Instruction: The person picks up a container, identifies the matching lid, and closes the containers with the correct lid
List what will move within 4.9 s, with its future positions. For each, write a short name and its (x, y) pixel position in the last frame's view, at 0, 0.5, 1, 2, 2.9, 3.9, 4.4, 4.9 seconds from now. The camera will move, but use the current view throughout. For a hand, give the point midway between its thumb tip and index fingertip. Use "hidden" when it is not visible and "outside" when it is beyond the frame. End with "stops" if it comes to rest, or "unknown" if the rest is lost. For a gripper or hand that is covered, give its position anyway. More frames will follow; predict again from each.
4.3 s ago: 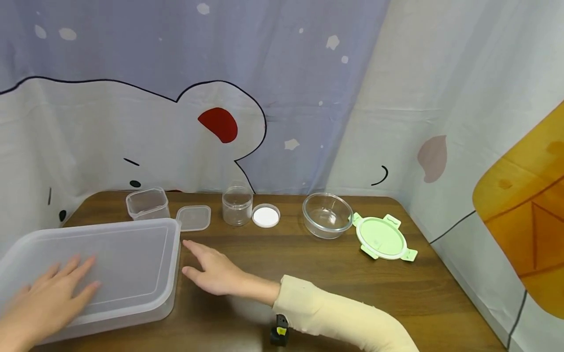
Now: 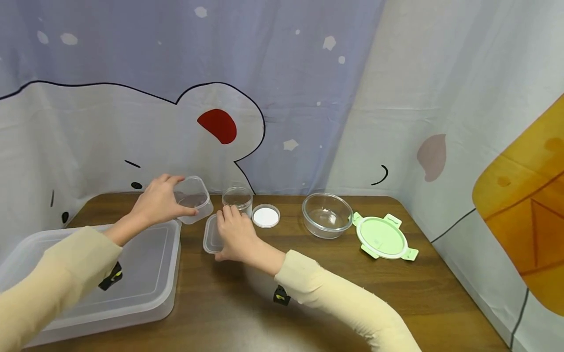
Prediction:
small square plastic container: (192, 200) (214, 216) (228, 240) (263, 272) (261, 273) (261, 283) stops
small square translucent lid: (213, 235) (241, 248) (258, 254) (294, 240) (289, 236) (264, 254) (262, 262) (261, 263)
left hand: (192, 194) (214, 211) (230, 235) (263, 265) (254, 255) (251, 256) (250, 265) (249, 266)
right hand: (219, 233) (246, 247) (257, 250) (290, 236) (292, 234) (272, 251) (270, 258) (269, 261)

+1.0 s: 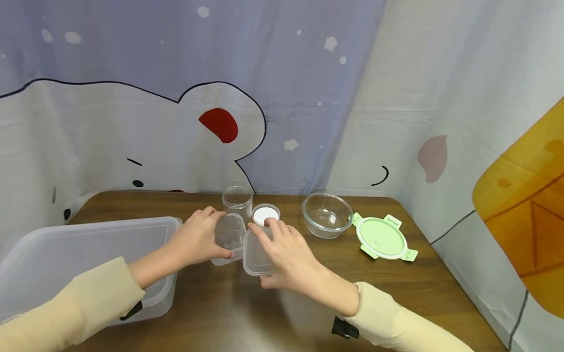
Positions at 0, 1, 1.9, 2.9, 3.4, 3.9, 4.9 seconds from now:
small square plastic container: (228, 239) (262, 270) (261, 271) (260, 281) (261, 279) (260, 279) (258, 282)
small square translucent lid: (257, 252) (293, 239) (289, 235) (263, 253) (261, 260) (260, 262) (257, 266)
left hand: (230, 233) (263, 263) (253, 253) (251, 255) (250, 263) stops
right hand: (257, 248) (289, 235) (291, 233) (272, 250) (269, 257) (269, 260) (251, 263)

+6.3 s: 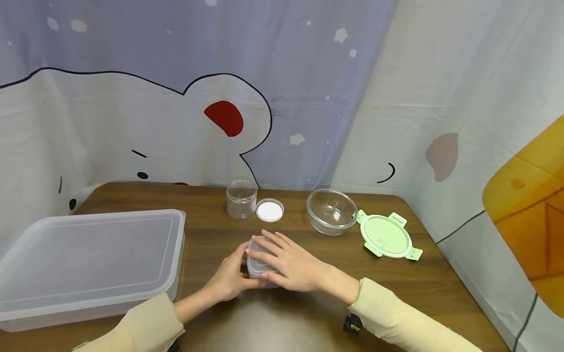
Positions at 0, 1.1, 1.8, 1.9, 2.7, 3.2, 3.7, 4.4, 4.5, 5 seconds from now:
left hand: (260, 259) (260, 261) (261, 262) (261, 262) (262, 262) (260, 261) (259, 259) (259, 254) (260, 254) (267, 249)
right hand: (255, 262) (253, 262) (253, 264) (253, 264) (254, 260) (252, 260) (257, 258) (268, 254) (270, 254) (272, 252)

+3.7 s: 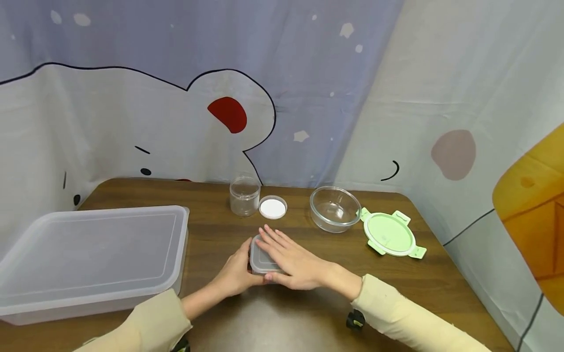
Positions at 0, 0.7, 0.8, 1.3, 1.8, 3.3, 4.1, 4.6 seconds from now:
small square plastic container: (265, 274) (271, 271) (271, 271) (269, 267) (257, 259) (204, 211) (201, 201) (202, 204)
small square translucent lid: (267, 255) (271, 253) (271, 253) (272, 249) (259, 244) (204, 203) (200, 192) (201, 193)
left hand: (262, 256) (262, 251) (263, 251) (270, 246) (261, 244) (228, 218) (224, 203) (243, 212)
right hand: (261, 255) (271, 251) (274, 252) (276, 250) (273, 245) (276, 207) (261, 191) (250, 184)

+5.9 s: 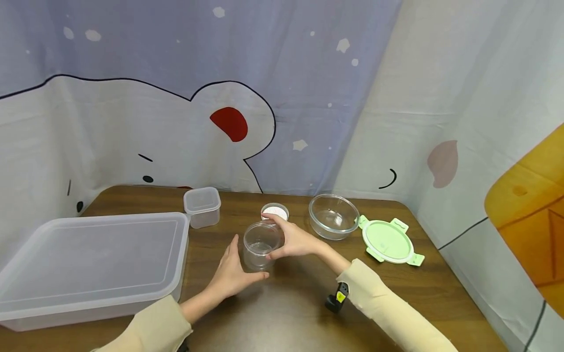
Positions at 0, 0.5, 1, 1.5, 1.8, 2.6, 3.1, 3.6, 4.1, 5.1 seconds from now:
clear round jar: (262, 245) (261, 257) (260, 256) (260, 255) (261, 255) (265, 255) (268, 255) (267, 258) (268, 262) (267, 263)
round white lid with green label: (275, 213) (275, 213) (275, 213) (275, 213) (271, 213) (271, 206) (281, 208) (270, 232) (269, 240) (266, 245)
left hand: (253, 253) (260, 255) (261, 255) (260, 255) (261, 254) (265, 254) stops
right hand: (264, 234) (264, 244) (267, 216) (262, 206) (263, 210) (268, 207) (279, 212) (278, 236) (274, 242) (257, 244)

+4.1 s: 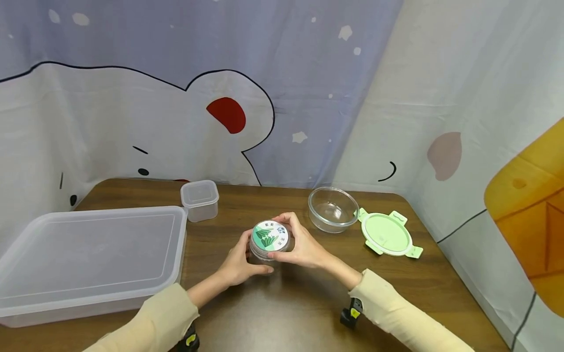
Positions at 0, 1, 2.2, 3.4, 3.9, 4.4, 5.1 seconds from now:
right hand: (273, 237) (256, 239) (266, 238) (263, 243) (262, 242) (265, 245) (258, 242)

